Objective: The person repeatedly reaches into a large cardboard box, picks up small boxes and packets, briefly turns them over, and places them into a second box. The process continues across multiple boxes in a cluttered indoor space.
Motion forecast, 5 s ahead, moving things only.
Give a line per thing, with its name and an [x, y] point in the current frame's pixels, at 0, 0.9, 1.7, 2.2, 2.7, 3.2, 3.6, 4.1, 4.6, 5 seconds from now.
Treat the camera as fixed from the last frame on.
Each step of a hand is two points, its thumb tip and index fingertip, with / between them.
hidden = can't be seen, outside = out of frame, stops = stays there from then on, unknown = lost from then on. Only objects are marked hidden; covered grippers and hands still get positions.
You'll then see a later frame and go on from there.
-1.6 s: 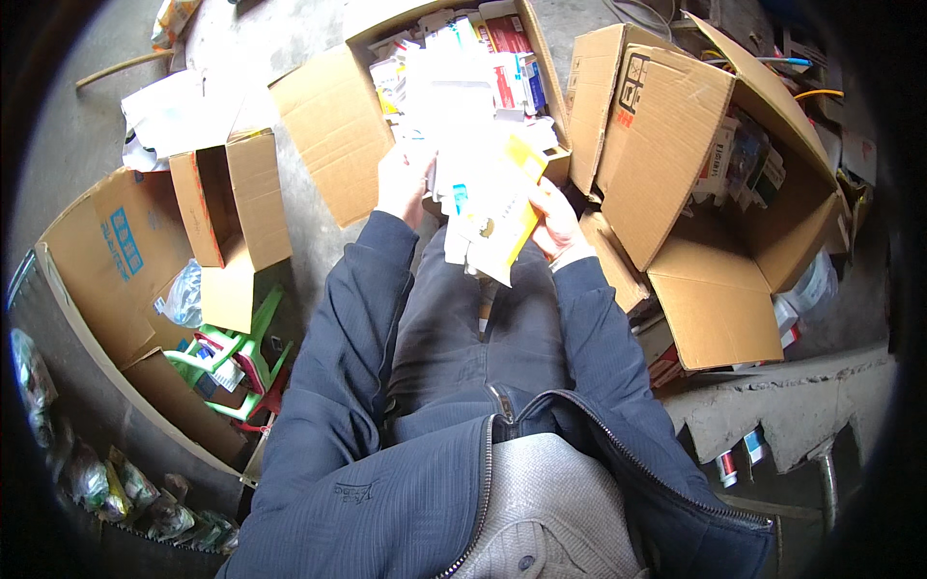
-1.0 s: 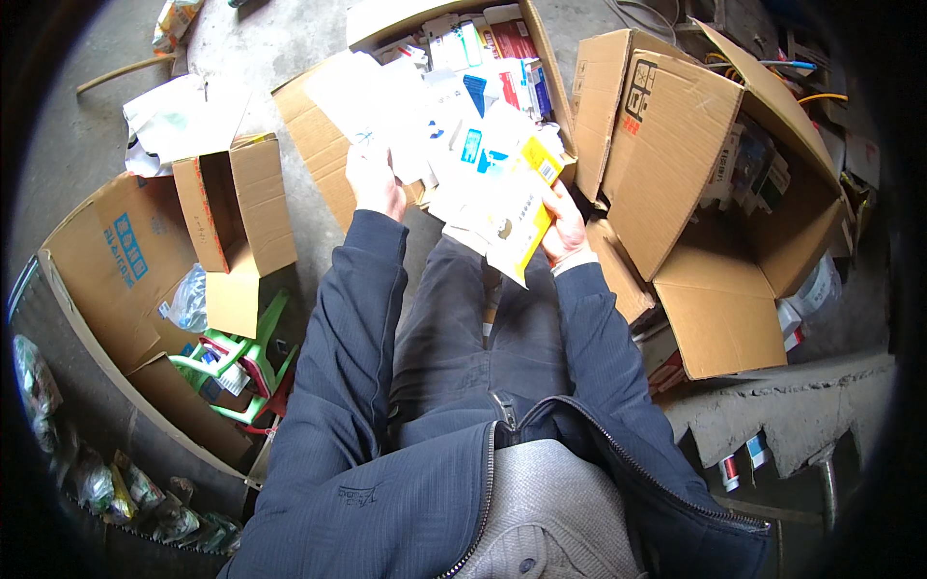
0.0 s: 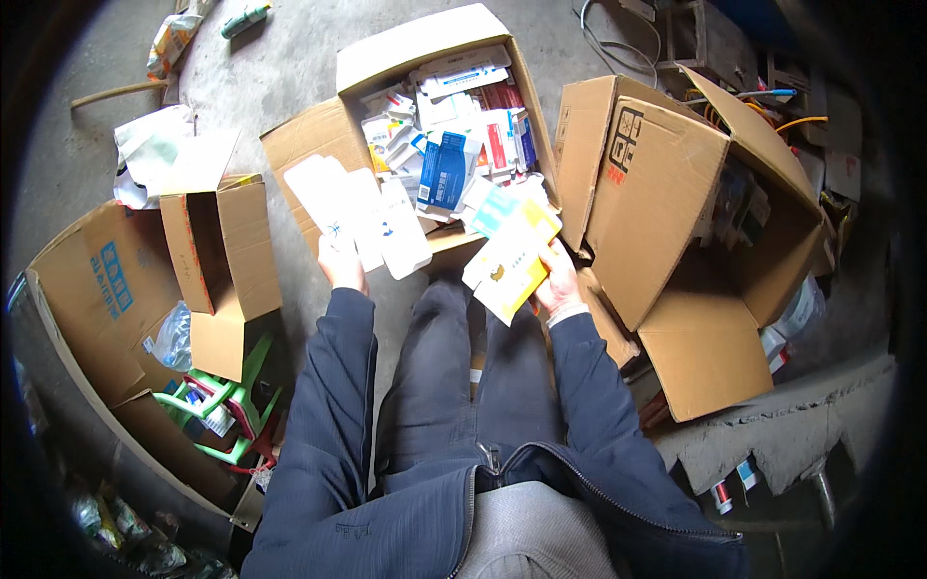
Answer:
bunch of white flattened cartons: [359, 213] [377, 193] [395, 159] stops
bunch of yellow, white and teal flattened cartons: [510, 250] [510, 220] [512, 186] stops
long white and blue flattened carton: [463, 72] [463, 72] [463, 72] [462, 78] [440, 188] stops
white carton with yellow patch: hidden hidden hidden hidden [451, 75] [465, 140] [452, 158] stops
left hand: [346, 230]/[343, 227] [363, 216]/[358, 208] [377, 209]/[356, 200] [476, 293]/[466, 269] [482, 286]/[470, 262] [486, 287]/[478, 266] [482, 295]/[479, 274] [470, 305]/[467, 284] [456, 323]/[452, 296] [465, 318]/[466, 300]
right hand: [538, 246]/[533, 226] [537, 208]/[532, 188] [546, 176]/[553, 172] [500, 85]/[496, 88] [486, 82]/[498, 89] [499, 140]/[497, 137] [491, 179]/[500, 165] [515, 266]/[519, 269] [536, 237]/[537, 243] [503, 282]/[503, 280]

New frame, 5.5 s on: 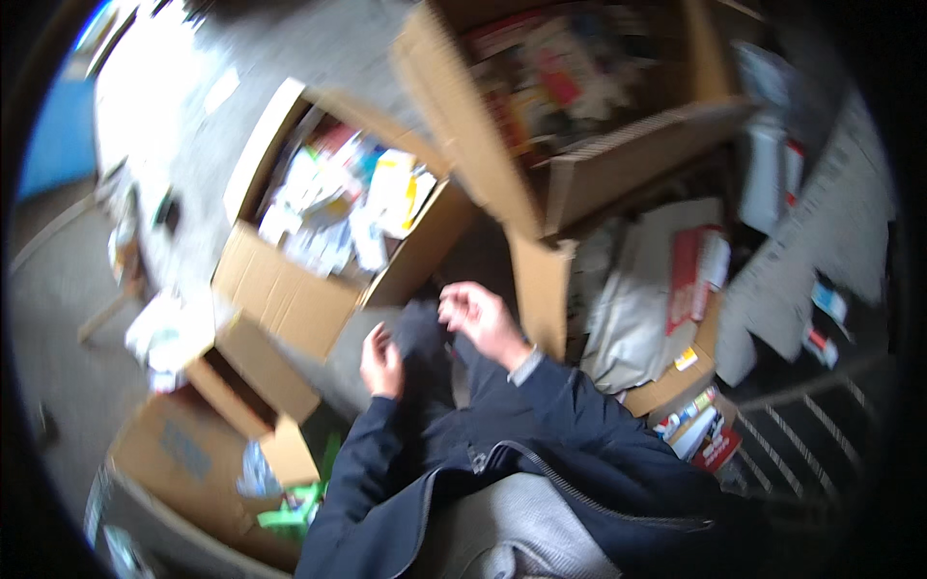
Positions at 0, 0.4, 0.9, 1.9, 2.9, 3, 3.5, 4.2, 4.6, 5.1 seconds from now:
large brown cardboard box: [579, 101] [579, 101] [578, 116] [542, 120] [569, 91] stops
white flattened carton with green and yellow panel: hidden hidden hidden [631, 45] outside [411, 22] [332, 175] [269, 250] [263, 265] [209, 226]
small white carton with yellow stripe: hidden hidden hidden hidden [495, 150] [459, 184] [315, 260] [272, 250] hidden hidden
bunch of white and teal flattened cartons: hidden hidden hidden hidden [616, 148] [587, 183] [499, 201] [451, 216] [442, 211] [435, 210]
left hand: [390, 347]/[381, 328] [457, 170]/[446, 132] [631, 312]/[648, 281] [616, 299]/[633, 285] [519, 199]/[416, 123] [487, 221]/[399, 166] [309, 260]/[302, 258] [356, 267]/[361, 260] [303, 293]/[317, 272] [340, 271]/[331, 263]
right hand: [448, 308]/[443, 296] [669, 121]/[656, 110] [685, 232]/[701, 234] [637, 82]/[640, 73] [539, 159]/[537, 138] [506, 204]/[507, 175] [447, 227]/[441, 219] [411, 265]/[411, 254] [409, 257]/[405, 242] [403, 253]/[402, 240]

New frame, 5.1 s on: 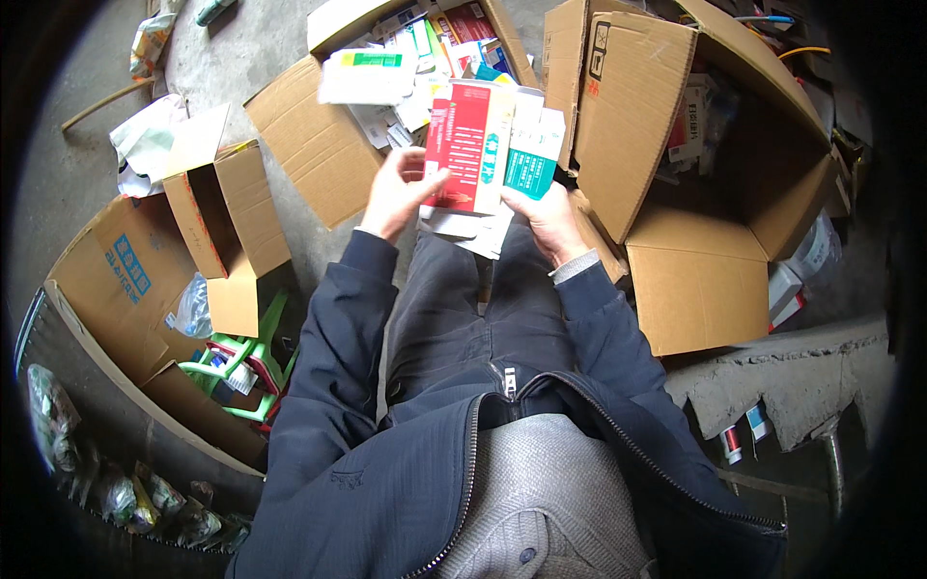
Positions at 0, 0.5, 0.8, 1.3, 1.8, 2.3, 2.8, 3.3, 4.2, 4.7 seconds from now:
large brown cardboard box: [705, 166] [705, 166] [705, 166] [705, 166] [705, 166] [707, 171] [710, 161] [710, 160] [696, 152] [691, 147]
red and cream flattened carton: [468, 148] [362, 145] [343, 111] [380, 57] stops
bunch of white and teal flattened cartons: [532, 159] [505, 142] [478, 116] [454, 69] [454, 69] [454, 69] hidden hidden hidden hidden
bunch of green-striped white and red cartons: hidden hidden hidden hidden hidden hidden hidden [670, 95] [680, 123] [653, 119]
left hand: [430, 169]/[415, 152] [360, 159]/[370, 153] [348, 131]/[351, 126] [388, 188]/[379, 182] [434, 141]/[420, 128] [644, 112]/[624, 58] [628, 114]/[608, 75] [626, 114]/[606, 79] [635, 119]/[613, 87] [631, 121]/[613, 92]
right hand: [507, 191]/[507, 176] [514, 180]/[512, 176] [490, 149]/[486, 141] [543, 189]/[540, 178] [618, 233]/[615, 226] [661, 219]/[668, 210] [674, 115]/[690, 108] [668, 192]/[656, 179] [687, 131]/[690, 114] [652, 133]/[662, 114]

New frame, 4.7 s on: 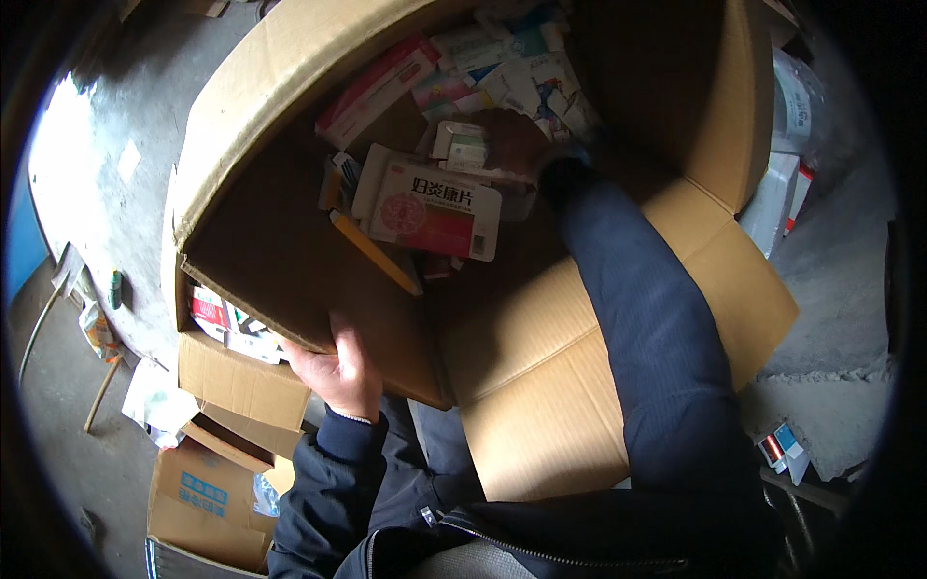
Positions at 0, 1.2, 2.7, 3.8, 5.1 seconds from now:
large brown cardboard box: [463, 232] [456, 228] [484, 213] [472, 213] [530, 209]
bunch of green-striped white and red cartons: [463, 148] [452, 146] [498, 162] [512, 67] [420, 115]
left hand: [337, 315]/[299, 294] [340, 317]/[288, 292] [336, 322]/[288, 295] [328, 331]/[284, 308] [331, 313]/[272, 277]
right hand: [480, 161]/[478, 123] [477, 155]/[449, 123] [521, 148]/[510, 128] [525, 56]/[526, 43] [438, 154]/[469, 133]

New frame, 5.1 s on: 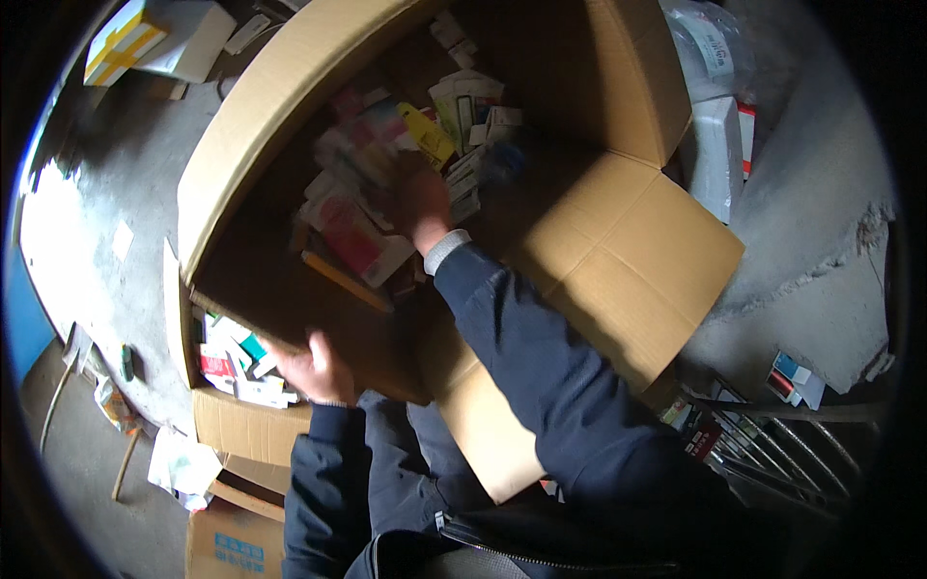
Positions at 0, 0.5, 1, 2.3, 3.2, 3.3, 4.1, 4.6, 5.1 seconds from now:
large brown cardboard box: [442, 210] [399, 263] [414, 248] [454, 254] [398, 265] [391, 256] [405, 261] [374, 284] [400, 288]
bunch of green-striped white and red cartons: [362, 159] [232, 318] stops
white and pink medicine carton: [355, 232] [355, 232] [355, 232] [355, 232] [361, 220] [348, 220] [336, 236] [365, 203] [353, 336]
left hand: [310, 331]/[260, 309] [340, 305]/[280, 282] [334, 291]/[272, 277] [304, 322]/[257, 302] [316, 330]/[267, 313] [315, 329]/[264, 312] [327, 321]/[268, 308] [343, 310]/[276, 291] [333, 402]/[312, 350]
right hand: [376, 187]/[399, 165] [200, 433]/[178, 350] [273, 344]/[254, 296] [404, 254]/[411, 239] [397, 217]/[397, 186] [369, 215]/[381, 178] [346, 263]/[336, 231] [402, 200]/[403, 182] [340, 276]/[324, 287]

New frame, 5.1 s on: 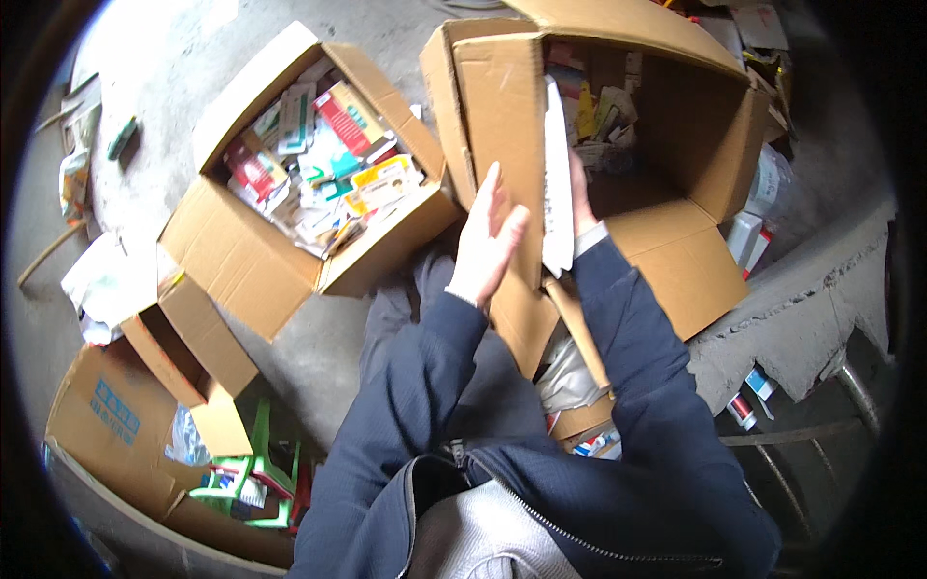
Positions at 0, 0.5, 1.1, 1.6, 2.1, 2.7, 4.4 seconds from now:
white and pink medicine carton: [558, 177] [538, 183] [360, 209] [360, 171] hidden hidden hidden
yellow carton with red label: hidden hidden [623, 129] [346, 230] [365, 179] stops
small red and yellow carton: hidden hidden hidden [621, 123] [548, 130] [534, 187] [488, 196]
left hand: [522, 210]/[492, 171] [513, 222]/[501, 182] [341, 247]/[333, 227] [327, 243]/[313, 227] [304, 276]/[281, 269] [486, 224]/[467, 190] [392, 237]/[384, 220]
right hand: [560, 137]/[525, 137] [535, 155]/[536, 151] [636, 130]/[633, 129] [476, 211]/[485, 197] [538, 136]/[560, 139] [530, 226]/[551, 178] [494, 241]/[495, 236]

